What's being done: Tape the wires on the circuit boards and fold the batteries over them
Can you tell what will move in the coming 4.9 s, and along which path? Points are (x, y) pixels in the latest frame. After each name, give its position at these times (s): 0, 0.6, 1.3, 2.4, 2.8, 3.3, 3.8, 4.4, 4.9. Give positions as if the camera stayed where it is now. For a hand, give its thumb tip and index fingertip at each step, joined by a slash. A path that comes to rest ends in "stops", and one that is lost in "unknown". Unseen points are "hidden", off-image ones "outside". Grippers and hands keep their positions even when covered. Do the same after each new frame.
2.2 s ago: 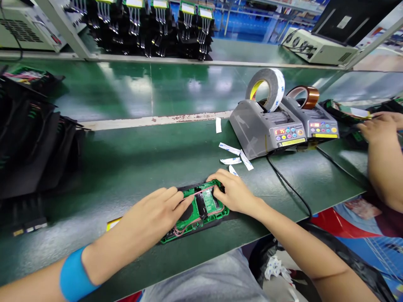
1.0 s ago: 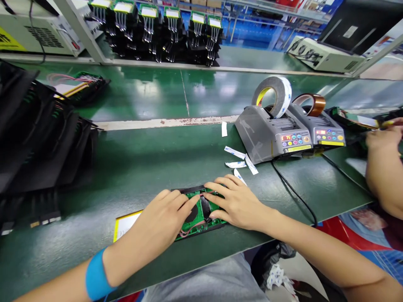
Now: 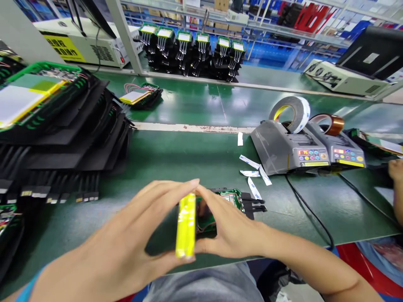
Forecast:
white battery with yellow edges: (187, 223) (229, 211) (236, 205) (229, 208) (223, 208) stops
green circuit board in black housing: (214, 210) (218, 211) (218, 212) (222, 212) (218, 212) stops
left hand: (183, 248)/(188, 188) (197, 203)/(199, 207) (198, 230)/(205, 197) (197, 221)/(200, 204) (192, 223)/(205, 196) (198, 221)/(206, 197) (194, 214)/(205, 194) (189, 219)/(202, 206) (187, 224)/(200, 214)
right hand: (192, 252)/(192, 185) (223, 233)/(233, 194) (236, 229)/(246, 192) (231, 225)/(225, 201) (223, 227)/(217, 203) (222, 227)/(216, 205) stops

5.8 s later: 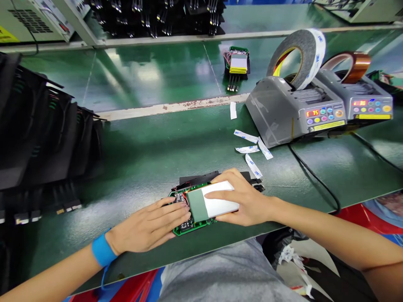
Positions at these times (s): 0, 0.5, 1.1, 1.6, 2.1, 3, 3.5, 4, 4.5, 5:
green circuit board in black housing: (208, 206) (206, 206) (203, 204) (202, 208) (202, 213) (204, 207) stops
small piece of amber tape: hidden hidden hidden hidden hidden hidden hidden (324, 141) (192, 197) (192, 197)
left hand: (173, 230)/(190, 216) (174, 227)/(189, 217) (174, 227)/(190, 215) (177, 242)/(188, 218) (183, 192)/(184, 170) (188, 223)/(190, 198) unknown
right hand: (217, 216)/(209, 196) (214, 218)/(206, 197) (208, 219)/(197, 189) (203, 190)/(192, 181) (183, 190)/(189, 189) (208, 196)/(195, 188) (365, 126)/(352, 133) (319, 144)/(320, 149) (196, 196)/(200, 191) (196, 199)/(192, 191)

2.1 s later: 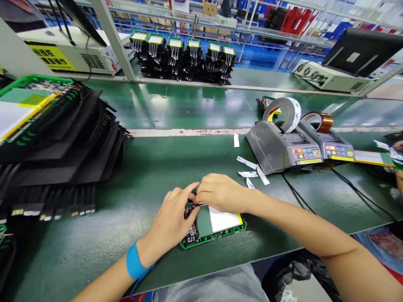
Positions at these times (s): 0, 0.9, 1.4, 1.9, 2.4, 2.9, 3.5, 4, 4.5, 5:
small piece of amber tape: hidden hidden hidden (308, 172) (204, 209) stops
left hand: (195, 205)/(199, 184) (197, 236)/(201, 211) unknown
right hand: (198, 201)/(200, 202) (217, 210)/(206, 201) (340, 164)/(332, 169) (304, 173)/(306, 177) (207, 209)/(211, 205) (207, 211)/(204, 204) (208, 216)/(208, 204) (209, 215)/(211, 205) (210, 220)/(204, 211) (209, 218)/(202, 208)

